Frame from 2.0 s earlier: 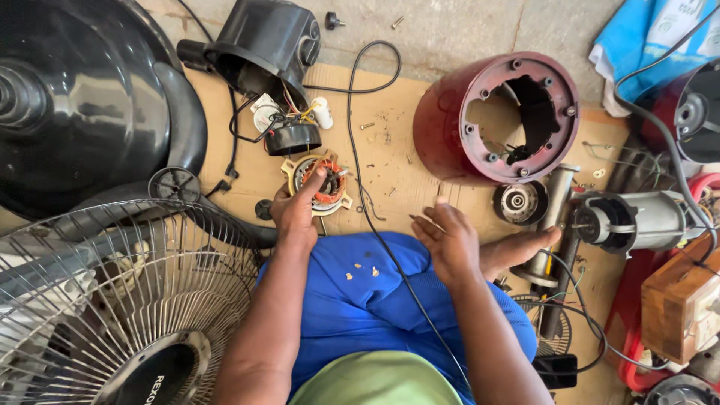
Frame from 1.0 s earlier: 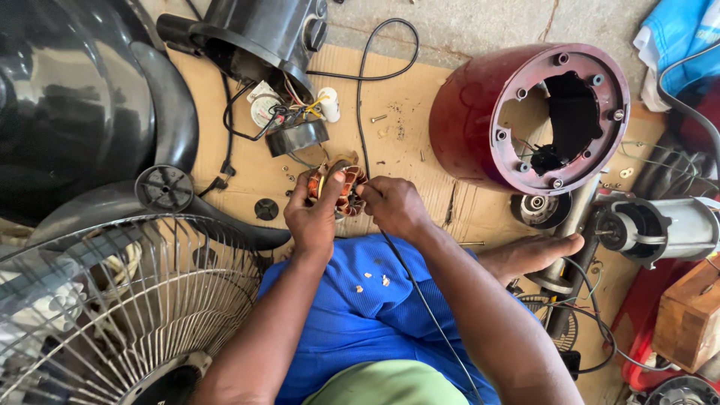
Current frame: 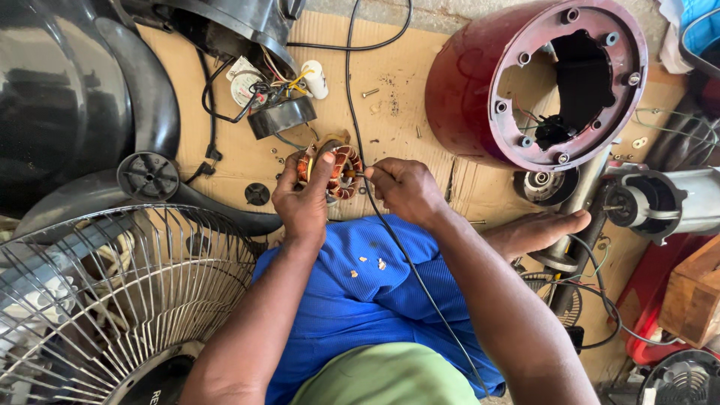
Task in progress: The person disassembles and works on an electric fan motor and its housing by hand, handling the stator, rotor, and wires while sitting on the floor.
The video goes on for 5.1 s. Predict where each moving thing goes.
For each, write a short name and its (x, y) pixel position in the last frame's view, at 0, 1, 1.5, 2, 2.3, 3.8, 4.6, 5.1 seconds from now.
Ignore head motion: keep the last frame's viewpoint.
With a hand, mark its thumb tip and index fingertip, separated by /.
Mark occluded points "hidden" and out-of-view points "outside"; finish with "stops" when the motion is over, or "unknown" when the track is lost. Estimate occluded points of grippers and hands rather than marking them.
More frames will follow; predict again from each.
right hand: (367, 170)/(371, 184) (366, 170)/(369, 186) (369, 172)/(372, 190) (369, 172)/(373, 190) (370, 172)/(374, 192) (604, 233)/(570, 187) (557, 189)/(520, 158) (551, 212)/(510, 185)

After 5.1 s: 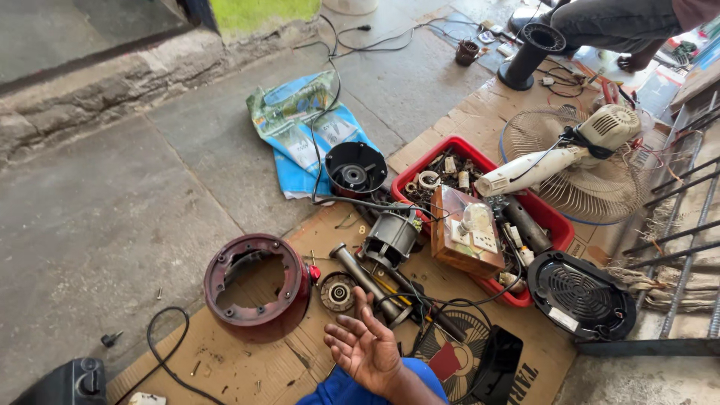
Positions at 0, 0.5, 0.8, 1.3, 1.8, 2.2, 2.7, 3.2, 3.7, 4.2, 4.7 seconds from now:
copper-wound motor stator with rotor shaft: hidden hidden hidden hidden (231, 390) outside outside outside outside outside outside
left hand: (247, 369)/(256, 362) (226, 357)/(240, 350) (218, 363)/(234, 355) (216, 363)/(234, 353) (212, 335)/(233, 326) outside outside (234, 395)/(223, 402) outside/(215, 403) outside/(201, 404) outside
right hand: (366, 305)/(339, 317) (367, 306)/(341, 318) (364, 306)/(336, 319) (361, 308)/(338, 313) (357, 308)/(337, 310) (337, 326)/(326, 340) (268, 355)/(273, 373) (258, 363)/(255, 376) (271, 370)/(272, 368) outside outside

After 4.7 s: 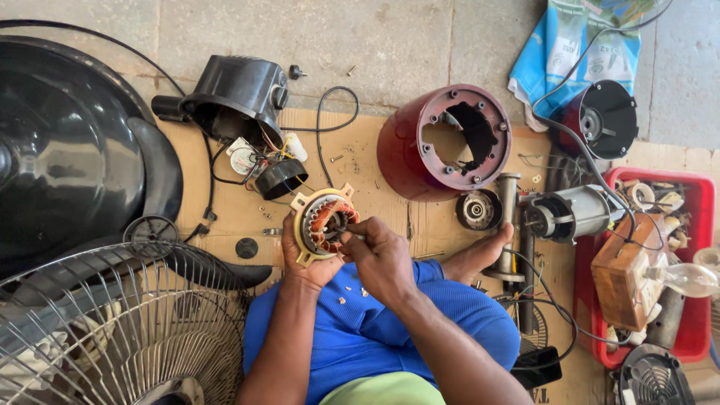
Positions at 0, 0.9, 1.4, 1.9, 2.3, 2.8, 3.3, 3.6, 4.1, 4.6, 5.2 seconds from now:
copper-wound motor stator with rotor shaft: (325, 223) (323, 225) (308, 225) (311, 223) (310, 222) (311, 221) (317, 222) (317, 223) (323, 224) (334, 225) (337, 226)
left hand: (288, 196)/(337, 187) (287, 197)/(333, 188) (281, 210)/(323, 198) (278, 206)/(314, 194) (276, 200)/(309, 188) (273, 195)/(305, 180) (290, 196)/(321, 189) (307, 213)/(314, 192) (301, 208)/(325, 190) (315, 217)/(330, 199) (315, 220)/(330, 201)
right hand: (347, 236)/(348, 235) (339, 239)/(339, 233) (320, 237)/(322, 225) (320, 231)/(332, 237) (320, 226)/(324, 231) (321, 226)/(323, 234) (329, 226)/(330, 231) (330, 226)/(331, 234) (335, 225)/(332, 235) (352, 230)/(349, 247) (355, 231)/(352, 247)

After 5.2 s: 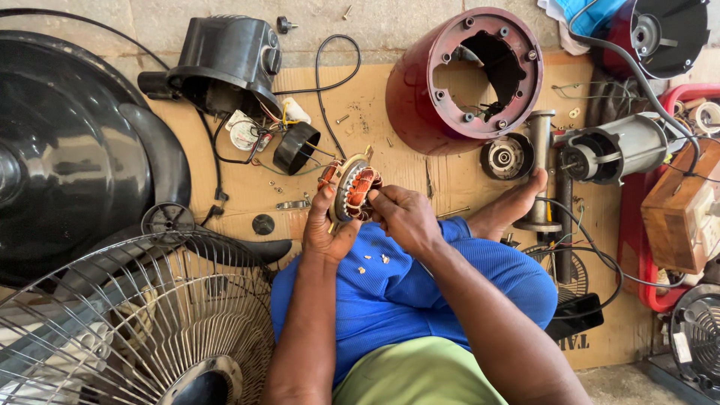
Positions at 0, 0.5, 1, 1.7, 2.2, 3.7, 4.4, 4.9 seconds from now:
copper-wound motor stator with rotor shaft: (352, 189) (352, 188) (353, 185) (369, 169) (366, 178) (362, 179) (344, 187) (341, 188)
left hand: (328, 186)/(342, 164) (331, 186)/(346, 166) (349, 178)/(349, 166) (314, 179)/(341, 168) (327, 179)/(337, 182) (332, 182)/(334, 180) (330, 203)/(312, 186) (323, 201)/(314, 191)
right hand: (371, 192)/(371, 209) (373, 195)/(371, 208) (373, 200)/(392, 182) (366, 175)/(381, 143) (382, 164)/(370, 158) (375, 173)/(369, 163) (344, 196)/(360, 171) (339, 197)/(356, 170)

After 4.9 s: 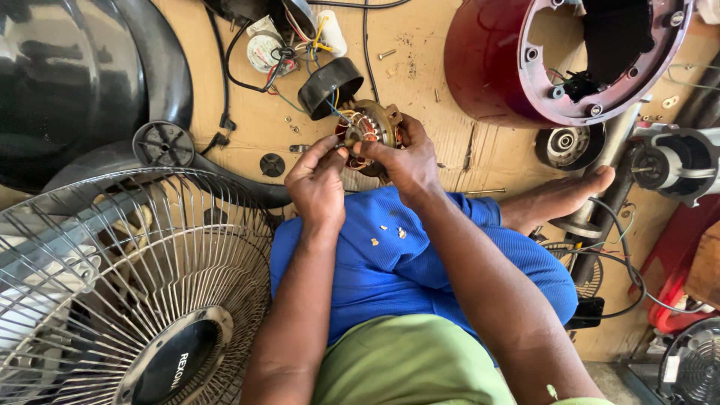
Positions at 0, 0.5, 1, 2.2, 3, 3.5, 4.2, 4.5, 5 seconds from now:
left hand: (343, 147)/(335, 132) (296, 133)/(290, 125) (337, 134)/(333, 131) (319, 139)/(321, 146) (335, 56)/(323, 69) (310, 64)/(313, 87) (388, 150)/(385, 149) (365, 151)/(376, 150) (369, 151)/(389, 153)
right hand: (363, 147)/(386, 116) (358, 145)/(388, 116) (463, 176)/(466, 157) (492, 183)/(490, 162) (489, 181)/(483, 166) (489, 181)/(482, 167) (486, 172)/(481, 156) (485, 170)/(480, 153) (485, 167)/(480, 150)

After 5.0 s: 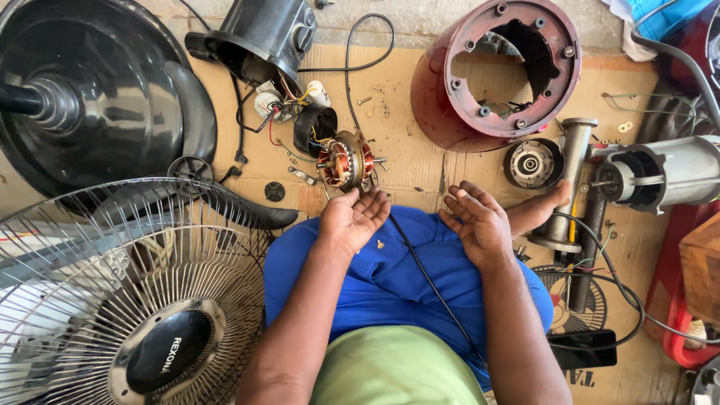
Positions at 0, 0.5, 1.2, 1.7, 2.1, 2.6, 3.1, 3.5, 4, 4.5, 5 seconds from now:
copper-wound motor stator with rotor shaft: (347, 163) (342, 161) (327, 160) (303, 162) (296, 165) (291, 164) (291, 166) (292, 168) (293, 169) (295, 170) (306, 175)
left hand: (358, 181)/(375, 182) (355, 172)/(362, 181) (340, 173)/(337, 181) (308, 180)/(304, 183) (294, 180)/(288, 186) (287, 181)/(280, 188) (283, 182)/(280, 190) (283, 183)/(279, 190) (283, 186)/(279, 191) (289, 140)/(281, 137) (292, 157)/(290, 155)
right hand: (463, 192)/(461, 180) (463, 188)/(460, 176) (457, 186)/(454, 174) (368, 162)/(370, 160) (338, 165)/(341, 173) (325, 170)/(325, 186) (327, 169)/(327, 187) (328, 173)/(328, 192) (328, 173)/(325, 191) (323, 173)/(323, 192) (333, 183)/(341, 199)

